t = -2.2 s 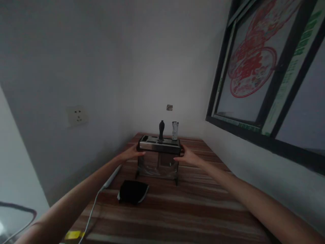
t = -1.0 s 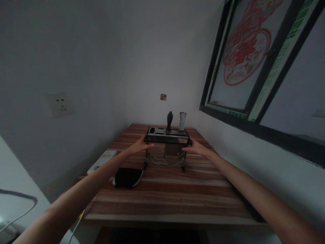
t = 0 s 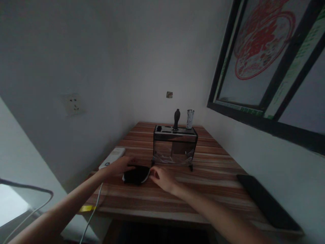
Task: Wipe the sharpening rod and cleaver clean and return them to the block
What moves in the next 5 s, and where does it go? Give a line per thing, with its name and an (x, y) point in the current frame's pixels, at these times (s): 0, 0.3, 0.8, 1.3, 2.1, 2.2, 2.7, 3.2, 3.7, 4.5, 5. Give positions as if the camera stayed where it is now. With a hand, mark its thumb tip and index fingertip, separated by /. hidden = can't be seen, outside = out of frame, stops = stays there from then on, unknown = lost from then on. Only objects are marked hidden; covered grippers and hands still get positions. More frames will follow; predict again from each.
black cloth with white edge: (137, 175) (136, 176) (150, 182) (171, 185) stops
black-handled sharpening rod: (176, 122) (176, 122) (176, 122) (176, 122) (176, 122) (176, 122) (177, 123) (177, 123) (178, 124) (181, 112) (184, 101)
left hand: (135, 168)/(138, 164) (133, 171)/(137, 166) (146, 175)/(148, 174) (169, 177)/(170, 174) stops
right hand: (151, 178)/(149, 173) (146, 173)/(147, 169) (160, 177)/(160, 172) (180, 180)/(177, 173) (183, 125)/(179, 124) (181, 120)/(177, 119) (171, 126)/(172, 127) (173, 129)/(169, 125) (174, 127)/(170, 122) (182, 97)/(183, 100) (184, 76)/(186, 82)

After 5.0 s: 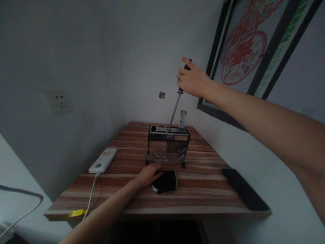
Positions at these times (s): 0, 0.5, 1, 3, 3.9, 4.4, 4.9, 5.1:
black cloth with white edge: (166, 182) (166, 182) (165, 184) (167, 185) (158, 184) (142, 172) (129, 160) (134, 161)
black-handled sharpening rod: (178, 102) (190, 107) (187, 174) (159, 180) (151, 182) (148, 191) (150, 195) (155, 198)
left hand: (161, 173)/(162, 172) (162, 174)/(163, 172) (162, 178)/(161, 177) (170, 192)/(169, 186) (159, 188)/(159, 187) (143, 175)/(144, 175) (130, 160)/(130, 162) (133, 160)/(133, 161)
right hand: (179, 79)/(180, 84) (213, 100)/(215, 103) (193, 207)/(191, 217) (166, 215)/(163, 208) (163, 215)/(158, 207) (161, 221)/(158, 223) (166, 226)/(161, 220) (170, 229)/(166, 220)

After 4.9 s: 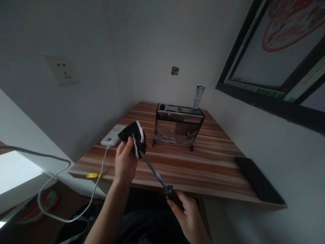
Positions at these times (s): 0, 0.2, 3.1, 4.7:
black cloth with white edge: (134, 137) (139, 139) (159, 153) (171, 164)
black-handled sharpening rod: (155, 171) (160, 174) (164, 173) (169, 164)
left hand: (134, 137)/(134, 139) (137, 136)/(138, 139) (156, 151)/(158, 152) (170, 158)/(168, 166)
right hand: (168, 200)/(164, 194) (172, 203)/(168, 195) (170, 198)/(166, 193) (172, 190)/(170, 187)

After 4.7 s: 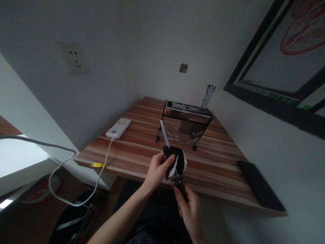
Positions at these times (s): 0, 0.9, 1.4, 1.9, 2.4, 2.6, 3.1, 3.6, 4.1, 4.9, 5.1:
black cloth with white edge: (175, 161) (178, 167) (165, 151) (153, 136) (154, 137) (157, 142) (174, 161) (181, 171) (172, 163) (150, 138) (149, 138)
black-handled sharpening rod: (172, 161) (172, 157) (167, 165) (165, 169) (165, 171) (167, 171) (172, 164) (174, 158) (167, 156) (161, 169) (162, 169)
left hand: (176, 155)/(173, 162) (178, 164)/(178, 167) (164, 147)/(164, 150) (153, 130)/(152, 133) (153, 132)/(153, 135) (156, 138)/(157, 141) (175, 157)/(173, 162) (182, 170)/(181, 171) (172, 159)/(171, 160) (150, 134)/(150, 136) (149, 132)/(149, 134)
right hand: (175, 187)/(172, 183) (175, 184)/(171, 179) (171, 188)/(167, 186) (171, 194)/(167, 188) (171, 196)/(168, 191) (171, 195)/(168, 190) (174, 188)/(171, 185) (176, 185)/(173, 180) (171, 185)/(167, 182) (166, 193)/(163, 186) (167, 195)/(164, 188)

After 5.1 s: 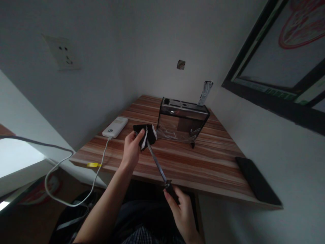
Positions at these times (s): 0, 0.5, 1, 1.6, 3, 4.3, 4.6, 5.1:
black cloth with white edge: (146, 136) (147, 137) (171, 160) (178, 170) (143, 136) (180, 171) (177, 170) (168, 160)
black-handled sharpening rod: (159, 167) (160, 169) (168, 163) (171, 156) (158, 170) (174, 158) (172, 157) (168, 167)
left hand: (145, 129)/(145, 132) (147, 132)/(148, 135) (171, 156)/(169, 162) (179, 170)/(178, 170) (141, 130)/(142, 132) (182, 173)/(181, 172) (180, 170)/(178, 170) (169, 157)/(168, 158)
right hand: (165, 192)/(162, 186) (165, 194)/(163, 188) (170, 185)/(167, 183) (173, 185)/(171, 181) (164, 195)/(162, 188) (176, 185)/(174, 181) (173, 185)/(170, 181) (170, 189)/(166, 186)

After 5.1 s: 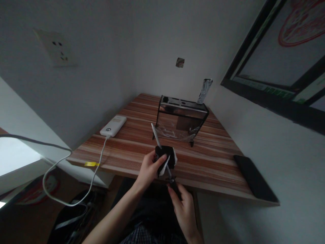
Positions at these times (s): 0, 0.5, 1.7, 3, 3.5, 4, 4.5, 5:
black cloth with white edge: (167, 159) (153, 139) (171, 158) (168, 158) (158, 142) (148, 131) (157, 140) (178, 164)
black-handled sharpening rod: (167, 165) (162, 168) (170, 165) (168, 162) (166, 166) (161, 164) (165, 166) (173, 151)
left hand: (168, 156)/(167, 157) (152, 134)/(152, 136) (171, 154)/(170, 160) (171, 156)/(170, 157) (158, 138)/(158, 141) (147, 125)/(147, 129) (156, 137)/(156, 142) (179, 162)/(177, 167)
right hand: (169, 188)/(165, 185) (167, 192)/(163, 187) (170, 186)/(168, 184) (170, 184)/(167, 181) (168, 188)/(165, 184) (165, 188)/(163, 183) (167, 187)/(164, 184) (174, 180)/(171, 182)

